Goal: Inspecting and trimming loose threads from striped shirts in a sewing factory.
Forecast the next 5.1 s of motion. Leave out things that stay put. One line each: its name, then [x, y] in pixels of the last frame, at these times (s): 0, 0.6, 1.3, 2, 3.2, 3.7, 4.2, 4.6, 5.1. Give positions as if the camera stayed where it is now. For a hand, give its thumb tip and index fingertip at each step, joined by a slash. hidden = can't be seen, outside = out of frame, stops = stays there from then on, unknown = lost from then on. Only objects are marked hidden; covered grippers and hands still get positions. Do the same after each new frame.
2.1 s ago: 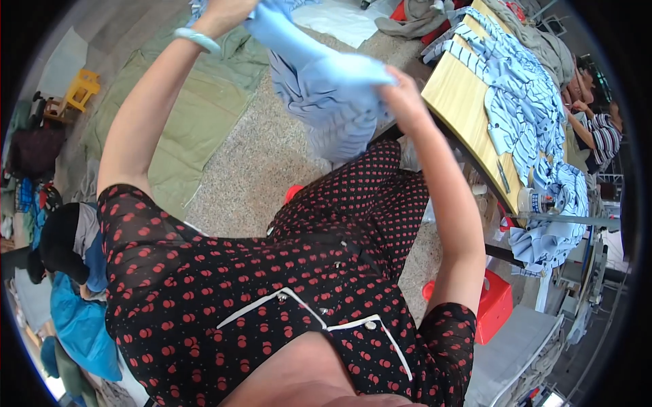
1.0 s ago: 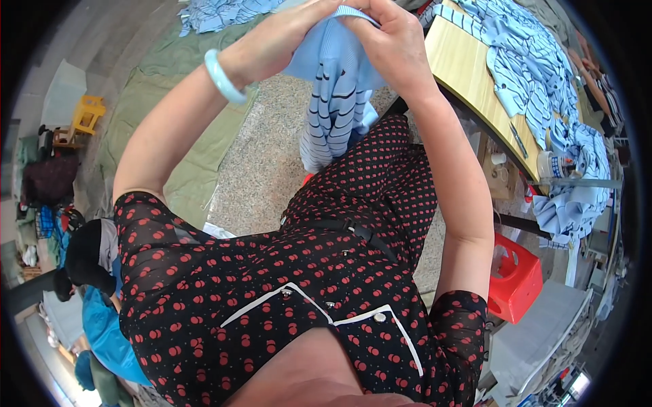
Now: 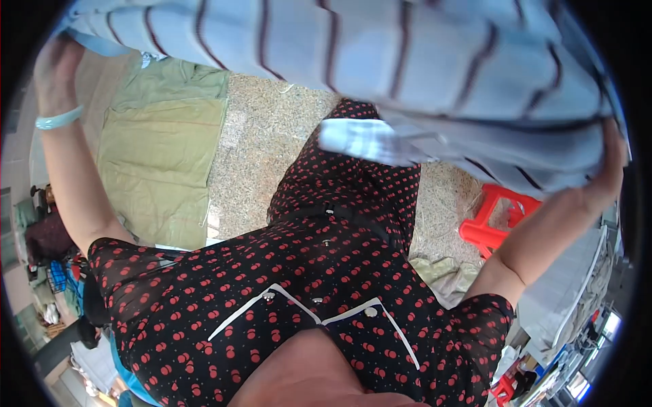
light blue striped shirt: [407, 76] [362, 164] [372, 175] [388, 167] [350, 159] [368, 173] [376, 176] stops
metal thread snips: [488, 82] [488, 82] [488, 82] [483, 78] [382, 180] [433, 187] [414, 156] [418, 155] [423, 156]
right hand: [568, 116]/[555, 90] [436, 191]/[434, 185] [362, 170]/[362, 166] [469, 97]/[481, 79] [403, 184]/[390, 175] [426, 195]/[427, 178] [400, 169]/[412, 159] [404, 166]/[412, 159] [408, 164]/[418, 158]

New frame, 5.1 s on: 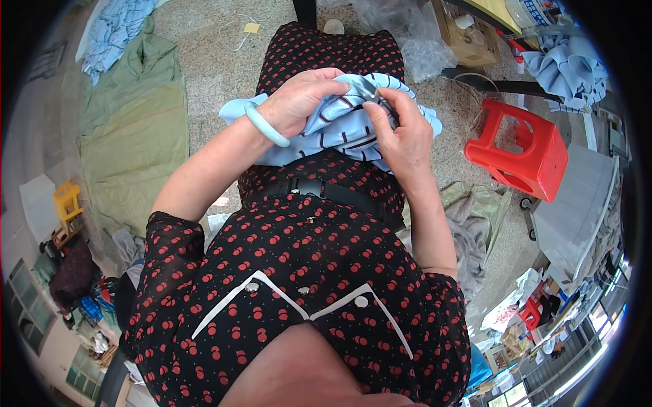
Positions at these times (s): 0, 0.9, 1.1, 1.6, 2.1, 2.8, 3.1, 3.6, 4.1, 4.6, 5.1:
light blue striped shirt: [339, 124] [335, 125] [332, 126] [337, 125] [327, 114] stops
metal thread snips: [377, 100] [380, 98] [377, 99] [396, 99] [396, 70] [350, 79] [359, 80] [354, 81] [351, 81] [345, 88] [350, 90]
left hand: [351, 87]/[358, 87] [345, 86]/[349, 90] [347, 86]/[353, 89] [348, 85]/[353, 85] [330, 65]/[303, 87] [328, 72]/[339, 75] [326, 73]/[337, 76] [321, 75]/[330, 82] [320, 76]/[327, 84] [323, 78]/[333, 79] [323, 80]/[332, 78]
right hand: [372, 105]/[385, 94] [374, 106]/[381, 88] [378, 111]/[381, 89] [389, 108]/[390, 91] [383, 86]/[386, 60] [345, 90]/[354, 72] [350, 89]/[358, 73] [348, 90]/[358, 74] [345, 92]/[354, 76] [339, 99]/[351, 85] [343, 99]/[353, 88]

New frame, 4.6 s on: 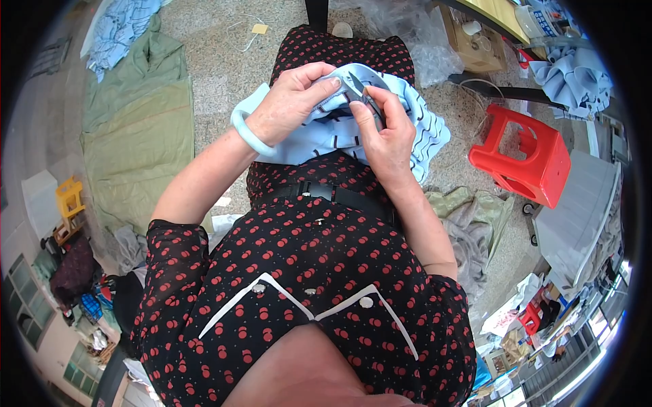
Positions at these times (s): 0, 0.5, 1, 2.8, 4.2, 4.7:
light blue striped shirt: [344, 122] [344, 122] [343, 123] [323, 114] [308, 110] [310, 109]
metal thread snips: [364, 96] [368, 98] [362, 96] [340, 81] [321, 72] [322, 67]
left hand: [340, 85]/[350, 85] [340, 86]/[348, 85] [335, 85]/[341, 90] [311, 76]/[318, 83] [283, 66]/[296, 69] [288, 69]/[303, 70]
right hand: [355, 106]/[367, 92] [359, 106]/[369, 95] [362, 105]/[369, 88] [337, 90]/[345, 72] [316, 86]/[326, 62] [316, 77]/[326, 62]

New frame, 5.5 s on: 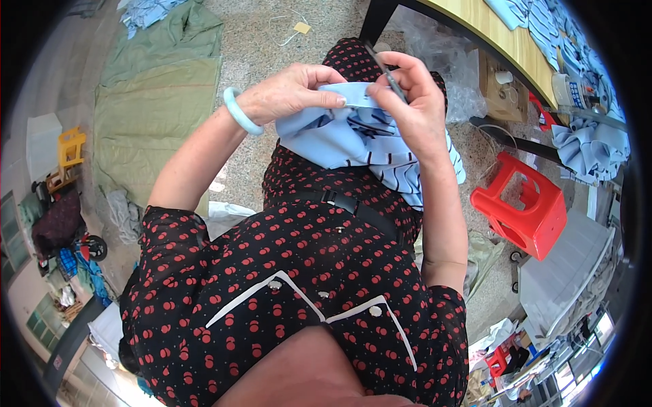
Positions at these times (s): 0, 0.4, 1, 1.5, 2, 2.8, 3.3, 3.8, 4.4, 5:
light blue striped shirt: [362, 132] [362, 124] [352, 125] [348, 125] [368, 108] [378, 128] [368, 125] [365, 125] [364, 123] [347, 116]
metal thread snips: [387, 74] [405, 53] [359, 80] [349, 82] [443, 15] [529, 61] stops
left hand: [345, 102]/[349, 102] [332, 83]/[338, 86] [339, 76]/[348, 83] [331, 73]/[341, 82] [283, 36]/[294, 25] [294, 106]/[292, 108] [304, 104]/[305, 105] [309, 99]/[310, 101] [314, 93]/[316, 97] [303, 63]/[314, 66]
right hand: [371, 92]/[378, 60] [389, 69]/[399, 50] [359, 92]/[367, 74] [351, 95]/[361, 75] [434, 26]/[443, 18] [530, 66]/[530, 55] [387, 126]/[398, 128] [380, 146]/[382, 139] [381, 147]/[384, 141] [363, 133]/[360, 126]

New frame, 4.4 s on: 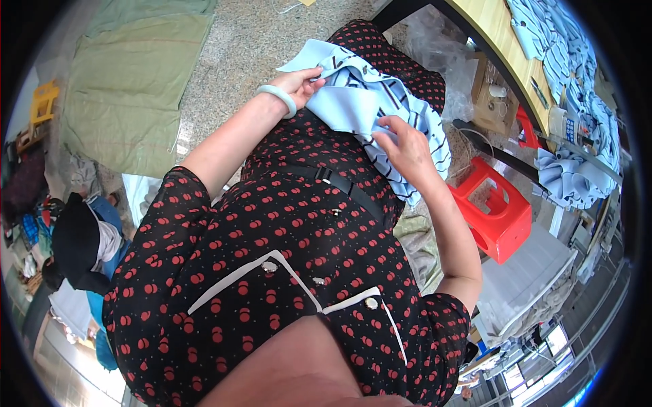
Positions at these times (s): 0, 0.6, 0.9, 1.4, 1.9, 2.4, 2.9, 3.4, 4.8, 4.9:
light blue striped shirt: [365, 107] [360, 97] [379, 104] [378, 107] stops
left hand: [318, 66]/[318, 70] [326, 34]/[335, 39] [356, 77]/[358, 82] [345, 84]/[347, 84] [344, 84]/[347, 83] [339, 85]/[342, 81] [336, 95]/[334, 89] [332, 90]/[324, 93] [307, 94]/[305, 93] [306, 95]/[306, 93]
right hand: [380, 134]/[383, 128] [375, 119]/[374, 111] [337, 125]/[331, 117] [353, 102]/[350, 94] [351, 101]/[351, 93] [352, 96]/[351, 85] [348, 97]/[345, 88] [345, 94]/[341, 85] [324, 102]/[323, 96] [324, 101]/[323, 95]

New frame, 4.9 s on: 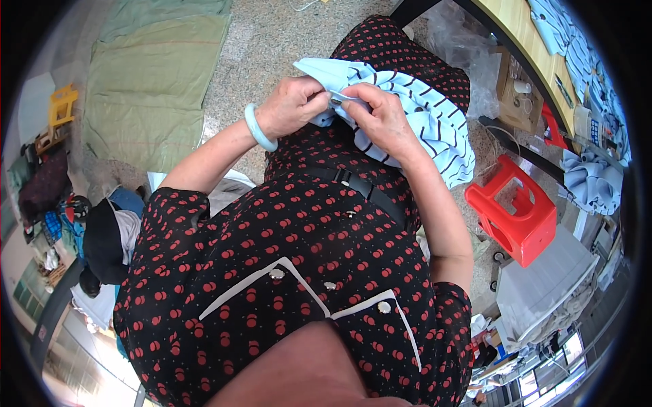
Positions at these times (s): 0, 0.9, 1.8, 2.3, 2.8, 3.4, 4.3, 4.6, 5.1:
light blue striped shirt: [402, 110] [371, 116] [376, 119] [388, 118] [397, 120] stops
left hand: [327, 96]/[326, 94] [274, 85]/[279, 84] [302, 119]/[299, 117] [283, 104]/[280, 100] [337, 117]/[334, 106] [336, 103]/[336, 97] [346, 110]/[336, 109] [350, 108]/[337, 116] [348, 114]/[341, 106]
right hand: [345, 103]/[343, 96] [427, 138]/[430, 125] [387, 118]/[388, 105] [354, 129]/[355, 121] [345, 136]/[348, 129] [354, 125]/[352, 121] [354, 124]/[351, 118] [358, 120]/[357, 112] [360, 117]/[359, 107]

